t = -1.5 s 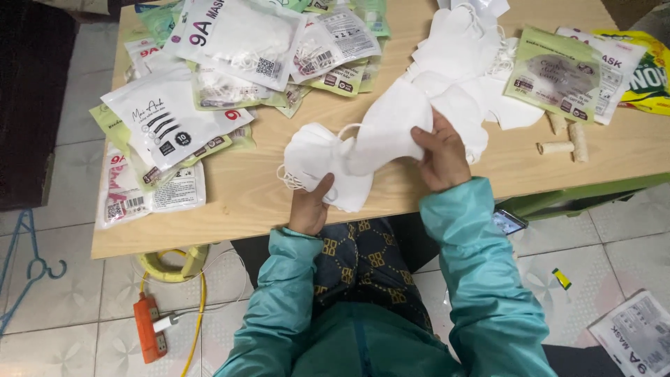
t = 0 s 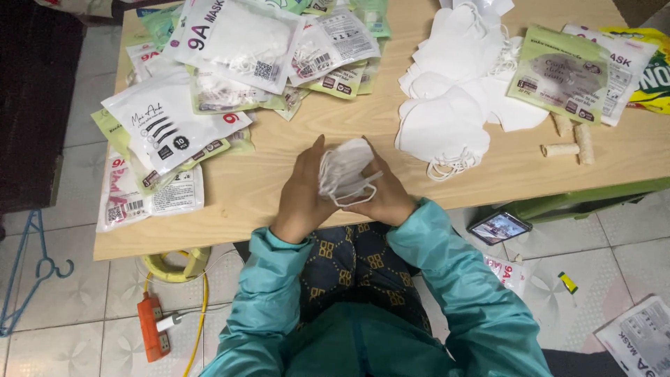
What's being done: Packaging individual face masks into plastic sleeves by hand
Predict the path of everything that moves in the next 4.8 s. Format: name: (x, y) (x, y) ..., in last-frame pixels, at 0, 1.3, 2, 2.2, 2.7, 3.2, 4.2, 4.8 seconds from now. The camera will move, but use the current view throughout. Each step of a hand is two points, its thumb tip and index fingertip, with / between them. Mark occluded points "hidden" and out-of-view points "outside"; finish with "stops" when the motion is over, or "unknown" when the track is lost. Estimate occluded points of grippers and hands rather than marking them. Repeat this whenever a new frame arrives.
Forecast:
stack of white face masks: (347, 171) (336, 173) (328, 176) (330, 176) stops
left hand: (349, 198)/(327, 134) (326, 184)/(317, 166) (313, 188)/(319, 174) (313, 186)/(321, 173) (315, 188)/(320, 174) stops
right hand: (342, 207)/(363, 145) (377, 169)/(381, 146) (371, 176)/(365, 164) (376, 173)/(366, 165) (369, 175)/(368, 158) (368, 175)/(366, 157) (376, 172)/(367, 163) (373, 178)/(368, 167)

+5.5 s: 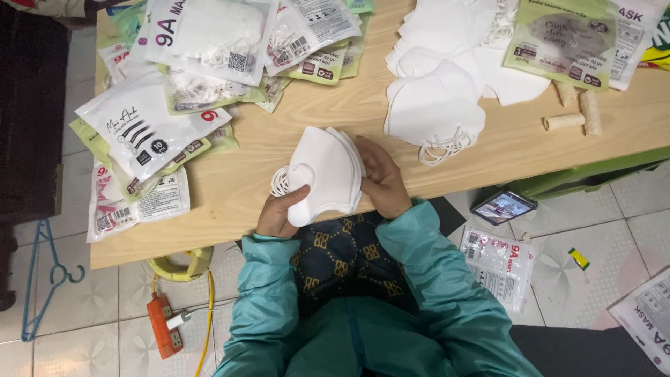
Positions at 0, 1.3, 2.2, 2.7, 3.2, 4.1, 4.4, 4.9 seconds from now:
stack of white face masks: (322, 173) (325, 173) (334, 178) (328, 162) (301, 175) (304, 178) (302, 182) (283, 182)
light green plastic mask pouch: (560, 41) (560, 41) (560, 41) (560, 41) (568, 25) (567, 11) (460, 20) (341, 140)
left hand: (308, 188)/(310, 170) (311, 187)/(310, 165) (317, 187)/(314, 164) (315, 177)/(291, 159) (288, 186)/(286, 165) (288, 186)/(288, 165) (285, 190)/(284, 166) (270, 196)/(260, 181)
right hand: (354, 174)/(358, 144) (369, 163)/(356, 154) (354, 171)/(360, 137) (356, 166)/(367, 136) (557, 90)/(562, 64) (562, 57)/(572, 51) (452, 63)/(449, 59) (288, 193)/(294, 146)

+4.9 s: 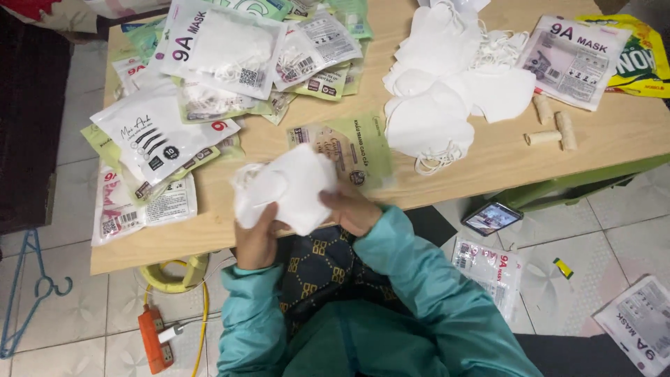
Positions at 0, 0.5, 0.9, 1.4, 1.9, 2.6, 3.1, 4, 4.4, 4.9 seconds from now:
stack of white face masks: (288, 188) (426, 135) (427, 134) (426, 137) (408, 147) (372, 165) (368, 180) (382, 174) (380, 175) (376, 177)
light green plastic mask pouch: (343, 150) (340, 156) (323, 159) (316, 173) (301, 174) (294, 174) (291, 173) (293, 199) (293, 204) (293, 205)
left hand: (275, 202)/(265, 187) (345, 199)/(335, 175) (288, 193)/(285, 180) (271, 187)/(265, 175) (348, 196)/(333, 174) (337, 184)/(326, 168) (313, 181)/(314, 173) (270, 207)/(273, 189) (291, 209)/(301, 198) (293, 212)/(302, 199)
right hand: (294, 197)/(299, 155) (431, 143)/(434, 126) (432, 147)/(433, 131) (431, 148)/(433, 130) (417, 155)/(427, 133) (391, 163)/(392, 150) (376, 174)/(386, 156) (312, 230)/(307, 219) (393, 180)/(412, 161) (388, 181)/(416, 160)

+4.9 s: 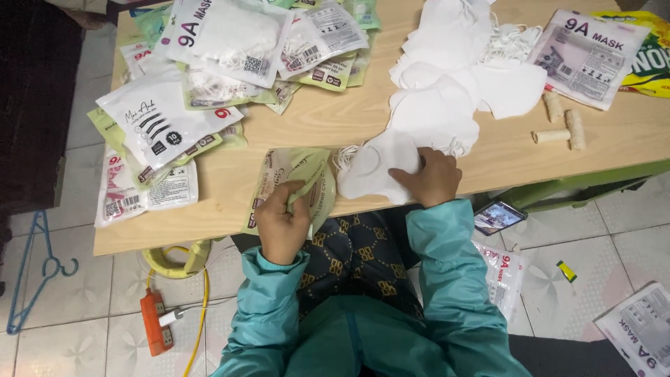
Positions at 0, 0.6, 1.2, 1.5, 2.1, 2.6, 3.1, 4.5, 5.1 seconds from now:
stack of white face masks: (379, 168) (387, 164) (342, 195) (332, 197) (319, 201) (326, 212) (335, 192) (289, 156) (283, 126)
light green plastic mask pouch: (293, 190) (290, 190) (282, 199) (290, 192) (322, 201) (331, 213) (335, 186) (275, 144) (274, 117)
left hand: (293, 197)/(302, 184) (291, 197)/(299, 182) (318, 197)/(317, 177) (335, 198)/(338, 180) (380, 232)/(384, 212) (307, 226)/(301, 205) (337, 234)/(335, 196) (274, 183)/(236, 160) (280, 104)/(250, 84)
right hand: (391, 171)/(420, 151) (406, 166)/(418, 148) (359, 193)/(361, 176) (349, 195)/(347, 186) (362, 188)/(355, 179) (394, 167)/(389, 157) (380, 168)/(382, 147) (368, 166)/(370, 151) (361, 168)/(363, 156)

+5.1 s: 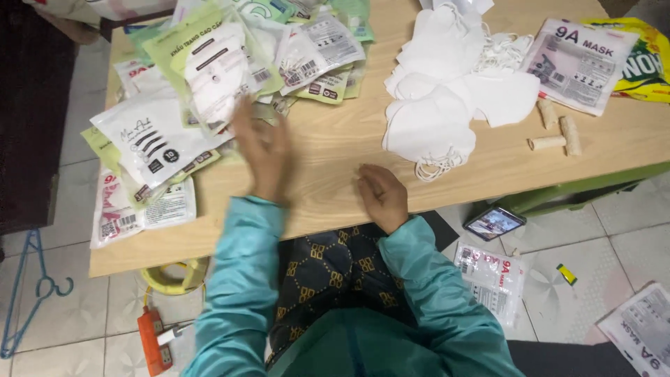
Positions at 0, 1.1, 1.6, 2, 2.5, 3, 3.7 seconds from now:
white folded face mask: (429, 129) (419, 125) (381, 131) (358, 166) (369, 174) (357, 186) hidden
white folded face mask: hidden hidden (431, 132) (431, 132) (420, 126) (374, 156) (367, 174)
white folded face mask: hidden hidden hidden hidden hidden (434, 132) (412, 128)
left hand: (278, 119)/(247, 100) (308, 148)/(294, 146) (322, 151)/(322, 141) (326, 158)/(325, 154) (338, 167)/(346, 155) (335, 155)/(342, 153) (334, 165)/(343, 159)
right hand: (361, 180)/(361, 168) (412, 136)/(428, 131) (383, 154)/(401, 136) (384, 165)/(391, 152) (429, 142)/(447, 133) (388, 168)/(393, 161) (428, 141)/(439, 139)

